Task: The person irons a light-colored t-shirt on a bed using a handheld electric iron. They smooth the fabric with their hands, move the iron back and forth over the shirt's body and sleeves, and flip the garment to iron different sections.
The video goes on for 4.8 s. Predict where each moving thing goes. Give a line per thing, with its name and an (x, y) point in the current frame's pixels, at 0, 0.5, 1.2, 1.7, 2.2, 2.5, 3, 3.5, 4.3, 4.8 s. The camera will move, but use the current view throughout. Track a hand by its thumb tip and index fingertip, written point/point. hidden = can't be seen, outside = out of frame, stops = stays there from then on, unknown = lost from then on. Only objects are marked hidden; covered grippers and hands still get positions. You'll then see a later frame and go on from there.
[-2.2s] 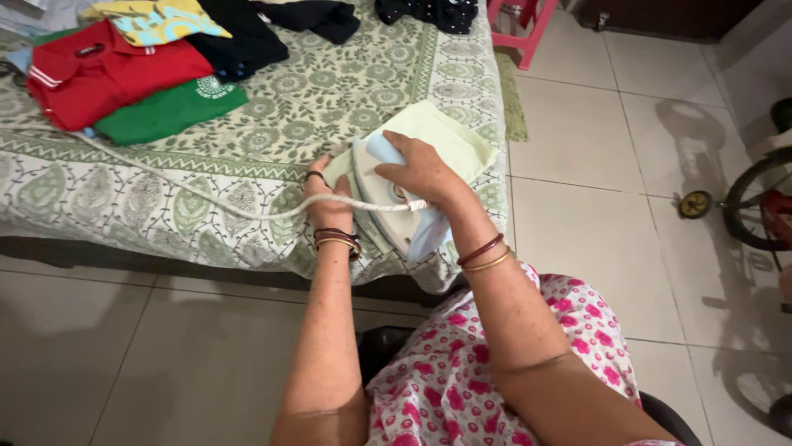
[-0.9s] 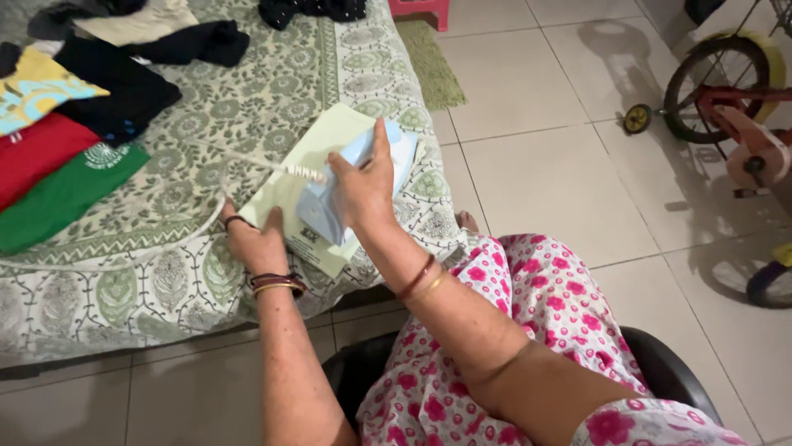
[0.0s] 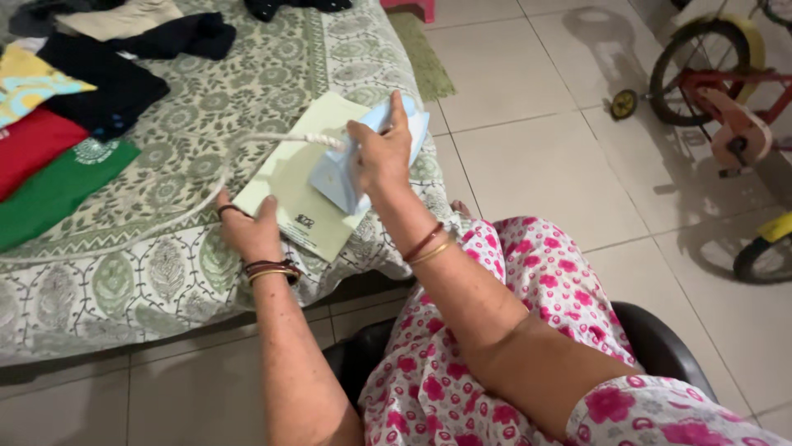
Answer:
blue and white electric iron: (364, 159) (323, 170) (333, 158) (353, 182) (349, 261) (384, 269) (375, 247) (380, 249) (327, 156) (327, 154)
pale green printed t-shirt: (312, 177) (303, 191) (297, 196) (212, 343) outside (248, 33) (267, 48) (329, 157) stops
left hand: (272, 199)/(226, 188) (260, 201)/(238, 191) (292, 197)/(290, 188) outside/(111, 359) outside outside/(212, 0) outside (332, 125)/(313, 138) (348, 227)/(334, 230) (338, 220)/(341, 232)
right hand: (350, 129)/(393, 94) (304, 136)/(308, 93) (334, 128)/(334, 74) (338, 154)/(335, 99) (339, 273)/(320, 209) (382, 298)/(362, 230) (381, 286)/(365, 216) (387, 289)/(370, 220) (294, 135)/(288, 106) (301, 128)/(293, 107)

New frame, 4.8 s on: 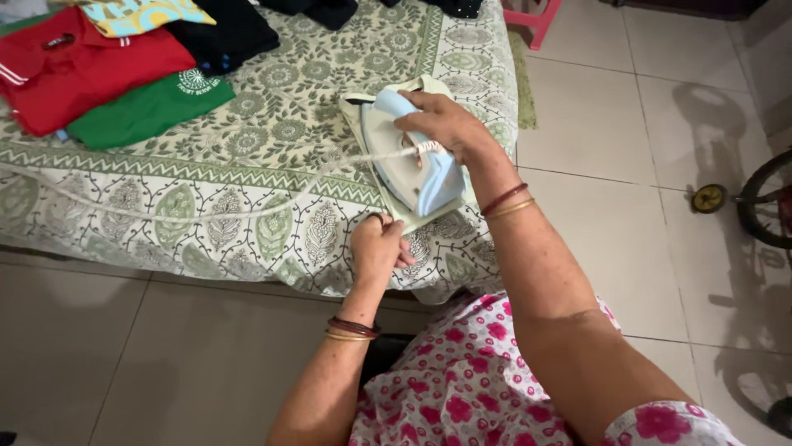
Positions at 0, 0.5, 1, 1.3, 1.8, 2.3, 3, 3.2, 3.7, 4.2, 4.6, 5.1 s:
blue and white electric iron: (412, 156) (402, 159) (394, 142) (433, 135) (437, 155) (449, 141) (460, 144) (480, 149) (455, 131) (455, 135) (446, 175) (437, 154)
left hand: (399, 223)/(398, 235) (397, 223)/(397, 233) (398, 225)/(397, 235) (397, 223)/(398, 235) (401, 219)/(399, 229) (389, 194)/(377, 171) (381, 195)/(379, 174) (383, 196)/(380, 177) (385, 192)/(381, 176) (384, 192)/(383, 176) (388, 196)/(387, 180) (453, 206)/(422, 168)
right hand: (400, 124)/(395, 101) (399, 137)/(386, 102) (376, 113)/(367, 91) (430, 109)/(427, 77) (426, 125)/(421, 105) (445, 111)/(443, 82) (453, 119)/(454, 85) (472, 122)/(479, 85) (450, 92)/(447, 82) (447, 94)/(445, 86) (438, 140)/(459, 115) (443, 122)/(452, 111)

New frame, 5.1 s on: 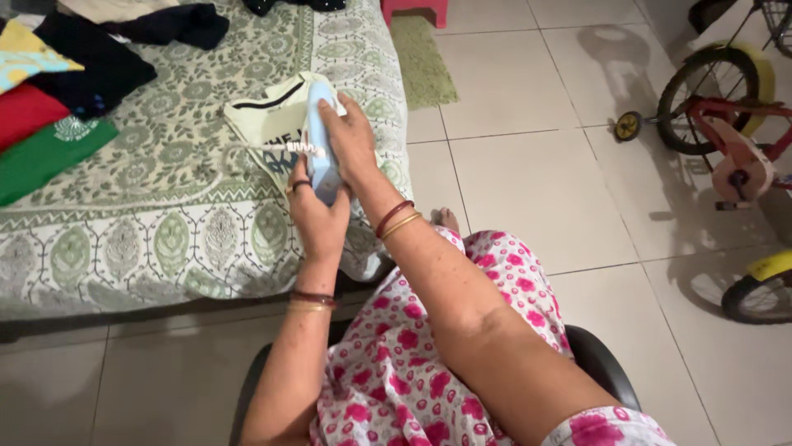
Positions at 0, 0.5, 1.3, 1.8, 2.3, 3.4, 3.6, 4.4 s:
blue and white electric iron: (323, 140) (318, 129) (327, 138) (327, 145) (336, 159) (337, 176) (325, 150) (303, 132)
left hand: (344, 184)/(303, 155) (344, 152)/(302, 148) (314, 102)/(302, 92) (331, 117)/(308, 100) (339, 133)/(320, 102) (338, 156)/(325, 112) (324, 129)/(309, 87) (302, 108)/(294, 74)
right hand: (324, 110)/(337, 99) (353, 156)/(344, 143) (409, 176)/(403, 163) (399, 176)/(392, 157) (400, 176)/(392, 162) stops

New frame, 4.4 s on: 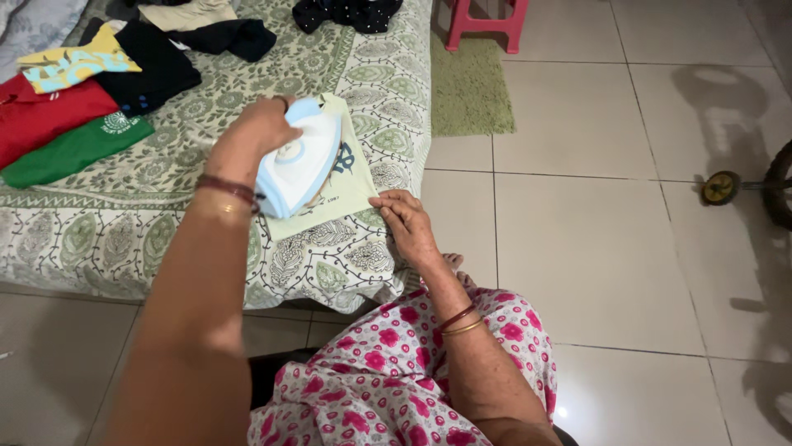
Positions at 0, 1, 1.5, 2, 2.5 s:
blue and white electric iron: (298, 156) (249, 164) (247, 218) (224, 204) (300, 175)
left hand: (297, 134)/(296, 100) (242, 139)/(222, 126) (242, 190)/(221, 156) (216, 180)/(192, 142) (299, 148)/(281, 127)

